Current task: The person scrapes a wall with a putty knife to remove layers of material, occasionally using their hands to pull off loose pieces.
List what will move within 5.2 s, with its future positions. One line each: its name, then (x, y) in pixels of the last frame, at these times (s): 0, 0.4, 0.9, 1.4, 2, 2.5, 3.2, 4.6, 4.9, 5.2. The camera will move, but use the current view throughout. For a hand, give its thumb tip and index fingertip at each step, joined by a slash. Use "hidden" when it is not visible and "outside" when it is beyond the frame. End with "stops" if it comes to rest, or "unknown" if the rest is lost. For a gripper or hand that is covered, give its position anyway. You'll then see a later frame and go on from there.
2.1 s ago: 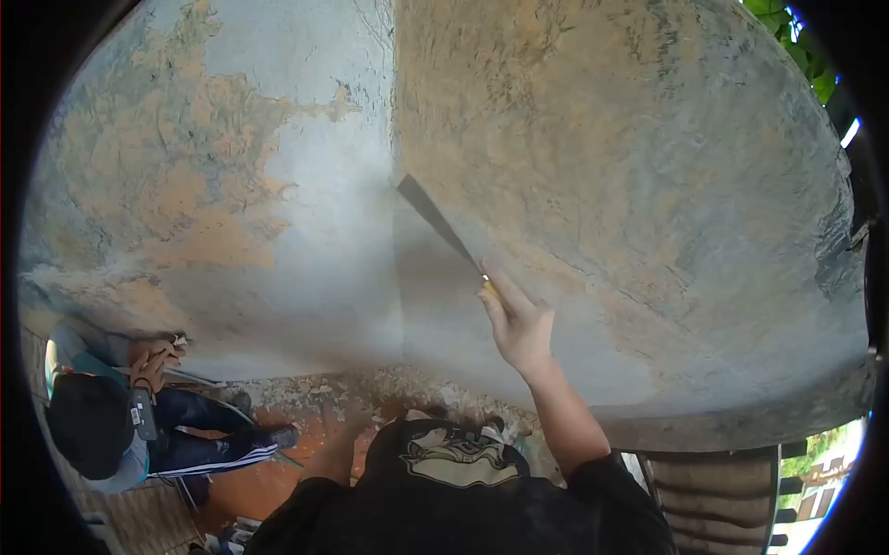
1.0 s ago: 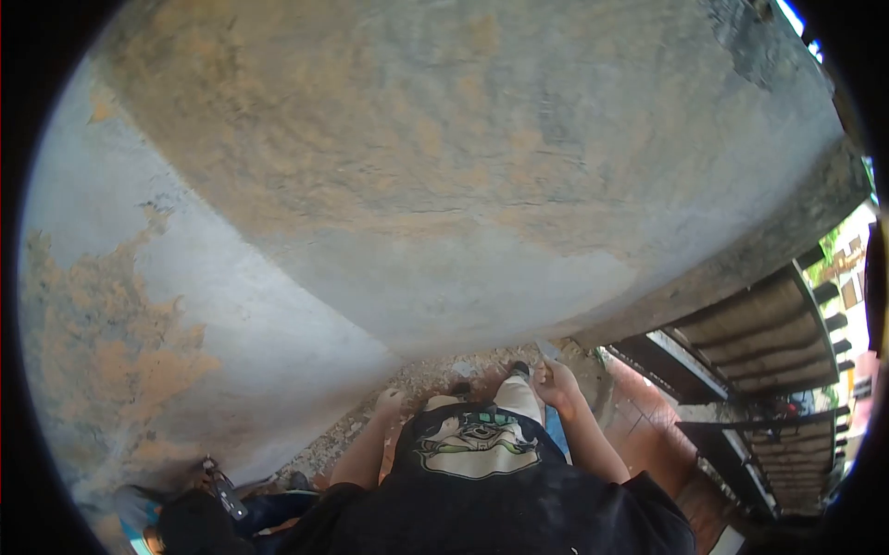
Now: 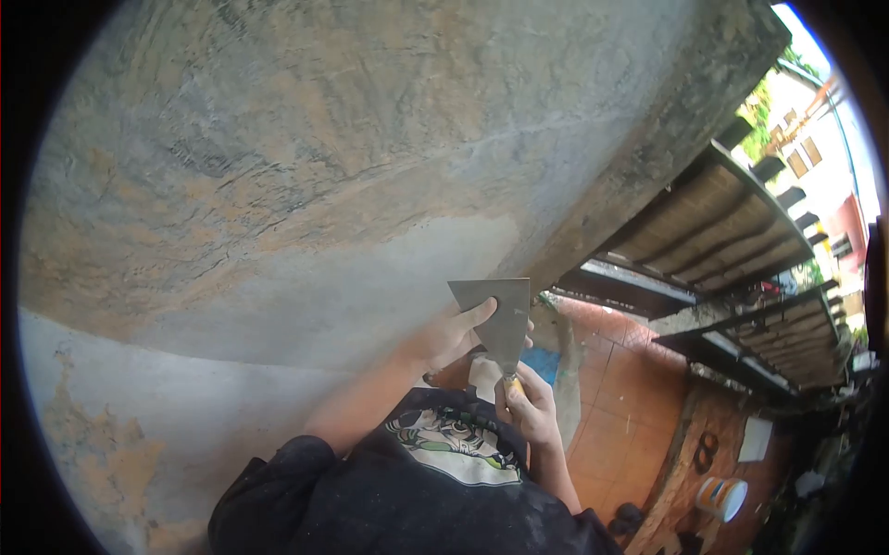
putty knife with yellow handle: (503, 337) (490, 272) (374, 262) (349, 258) (354, 252) (357, 252) (347, 255) (315, 252) (321, 247) (349, 234)
left hand: (492, 298)/(516, 305) (441, 235)/(480, 237) (410, 204)/(388, 207) (377, 204)/(350, 242) (357, 228)/(339, 239) (365, 222)/(343, 248) (351, 219)/(325, 252) (323, 220)/(299, 248) (321, 220)/(301, 248) (348, 209)/(328, 237)
right hand: (509, 391)/(498, 359) (527, 324)/(500, 292) (427, 288)/(399, 281) (400, 278)/(407, 294) (406, 277)/(427, 287) (411, 280)/(430, 291) (402, 283)/(423, 293) (374, 278)/(387, 291) (381, 271)/(392, 284) (406, 253)/(413, 254)

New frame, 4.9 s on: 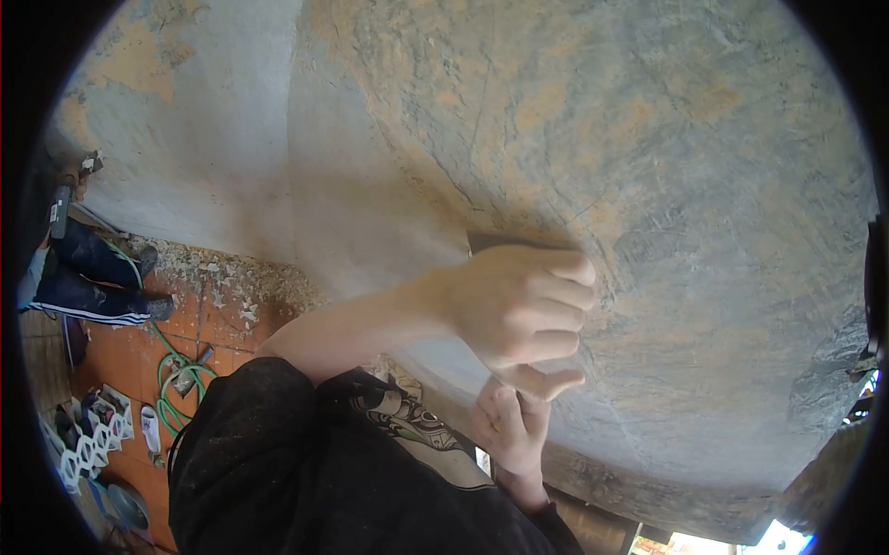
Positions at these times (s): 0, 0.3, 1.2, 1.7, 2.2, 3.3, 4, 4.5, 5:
putty knife with yellow handle: (517, 333) (534, 356) (545, 362) (532, 335) (525, 327) (529, 323) (531, 331) (510, 354) (375, 360)
left hand: (572, 368)/(530, 337) (587, 392)/(544, 360) (609, 402)/(563, 367) (594, 375)/(543, 343) (587, 365)/(537, 329) (572, 367)/(541, 322) (567, 376)/(531, 332) (562, 380)/(531, 358) (405, 357)/(384, 355)
right hand: (499, 387)/(489, 401) (524, 405)/(519, 405) (532, 409)/(526, 405) (519, 398)/(509, 406) (515, 387)/(504, 385) (518, 375)/(501, 381) (517, 396)/(497, 403) (499, 392)/(481, 405) (383, 392)/(372, 391)

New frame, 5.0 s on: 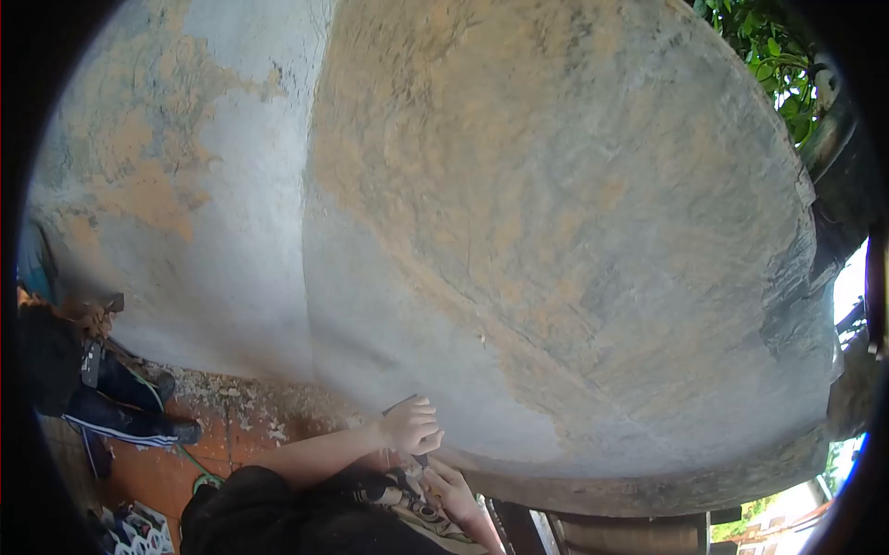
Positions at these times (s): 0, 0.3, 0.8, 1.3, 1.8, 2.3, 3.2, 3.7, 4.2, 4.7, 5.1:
putty knife with yellow handle: (415, 444) (467, 426) (527, 413) (536, 398) (530, 388) (537, 396) stops
left hand: (441, 435)/(423, 438) (506, 411)/(477, 420) (577, 413)/(547, 413) (583, 394)/(548, 397) (571, 380)/(530, 386) (573, 396)/(543, 395) (569, 392)/(531, 394) (580, 400)/(542, 395) (565, 403)/(533, 391) (563, 409)/(528, 394) (557, 400)/(528, 390)
right hand: (429, 469)/(419, 471) (476, 462)/(466, 450) (537, 444)/(529, 465) (547, 430)/(543, 452) (551, 426)/(549, 450) (554, 432)/(550, 451) (537, 434)/(532, 450) (552, 431)/(538, 444) (544, 432)/(534, 443) (551, 432)/(539, 444) (556, 427)/(545, 444)

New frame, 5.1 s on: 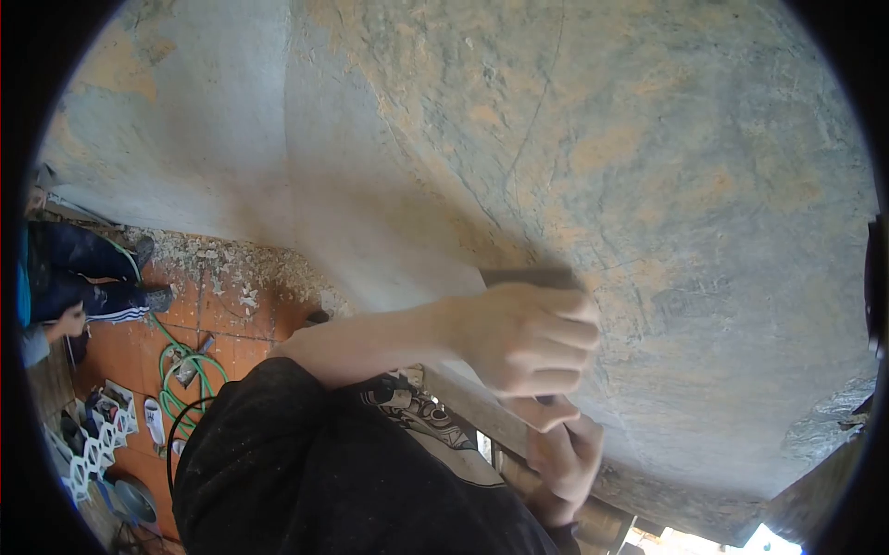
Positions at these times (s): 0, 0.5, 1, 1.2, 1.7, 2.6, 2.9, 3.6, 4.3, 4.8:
putty knife with yellow handle: (539, 369) (540, 375) (541, 380) (509, 383) (421, 377) (400, 379) (376, 337) (361, 234) (410, 184) (419, 185)
left hand: (571, 398)/(538, 369) (569, 405)/(542, 373) (570, 407)/(554, 388) (543, 412)/(537, 393) (305, 310)/(296, 286) (318, 354)/(307, 334) (355, 316)/(384, 316) (400, 228)/(374, 171) (447, 187)/(417, 172) (453, 177)/(424, 165)
right hand: (551, 412)/(531, 424) (544, 411)/(528, 427) (551, 424)/(534, 414) (506, 407)/(491, 414) (422, 383)/(414, 367) (409, 405)/(401, 372) (397, 377)/(389, 344) (356, 292)/(362, 262) (429, 273)/(423, 232) (434, 266)/(431, 216)

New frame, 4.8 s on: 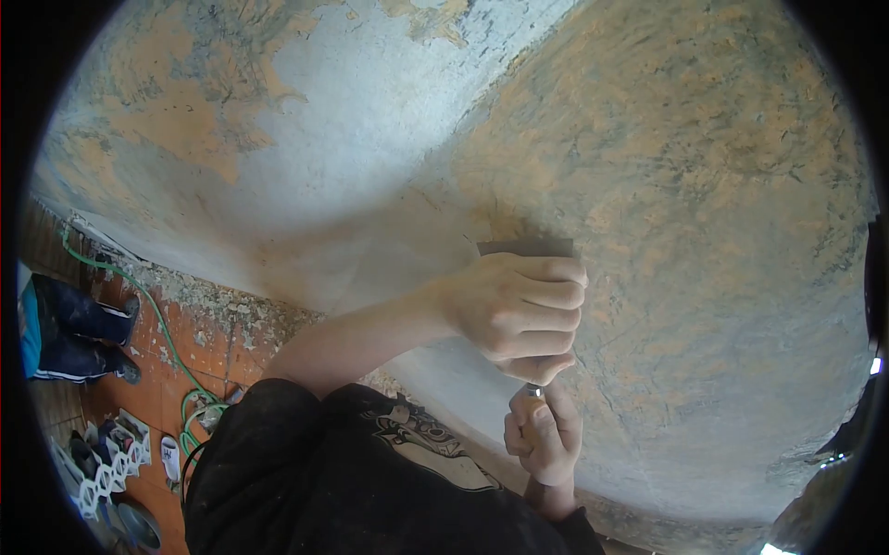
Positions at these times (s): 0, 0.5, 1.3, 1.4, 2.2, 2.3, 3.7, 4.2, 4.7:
putty knife with yellow handle: (531, 340) (517, 321) (532, 342) (532, 338) (508, 286) (525, 301) (488, 278) (502, 297) (487, 276)
left hand: (567, 344)/(545, 333) (554, 334)/(532, 317) (567, 351)/(541, 332) (564, 347)/(541, 329) (547, 301)/(520, 274) (555, 311)/(531, 285) (532, 278)/(501, 263) (546, 299)/(509, 281) (536, 285)/(504, 262)
right hand: (539, 406)/(531, 357) (519, 399)/(519, 349) (538, 416)/(539, 369) (533, 404)/(533, 359) (524, 362)/(519, 321) (538, 386)/(536, 343) (492, 340)/(480, 317) (512, 362)/(502, 328) (491, 341)/(480, 307)

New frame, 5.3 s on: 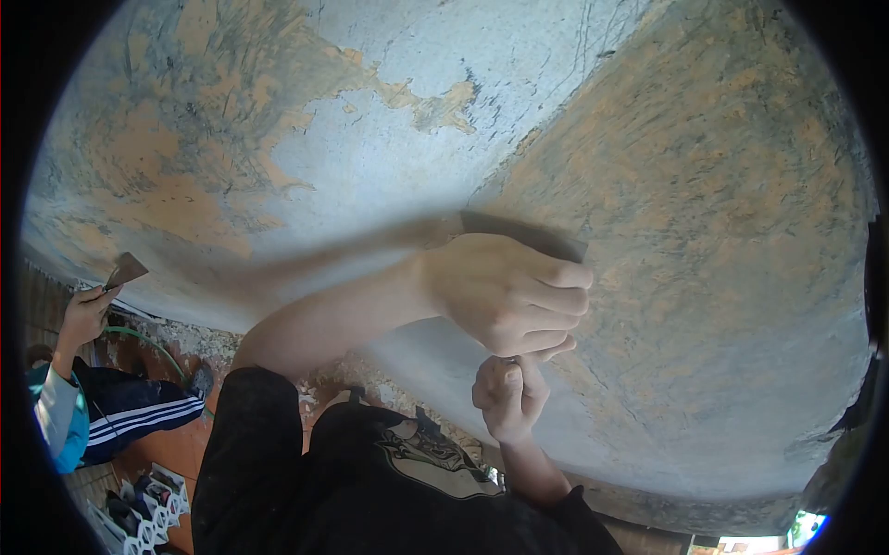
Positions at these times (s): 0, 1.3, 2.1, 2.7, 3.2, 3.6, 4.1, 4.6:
putty knife with yellow handle: (513, 316) (441, 340) (415, 306) (428, 302) (425, 305) (435, 293) (418, 308) (419, 312)
left hand: (563, 339)/(538, 322) (464, 366)/(461, 355) (434, 327)/(432, 324) (445, 322)/(451, 317) (448, 323)/(450, 320) (461, 318)/(463, 310) (444, 326)/(444, 320) (442, 337)/(442, 330)
right hand: (511, 370)/(490, 349) (426, 371)/(410, 378) (402, 319)/(374, 321) (409, 310)/(384, 309) (414, 313)/(378, 332) (422, 302)/(385, 316) (411, 317)/(375, 331) (408, 317)/(365, 341)

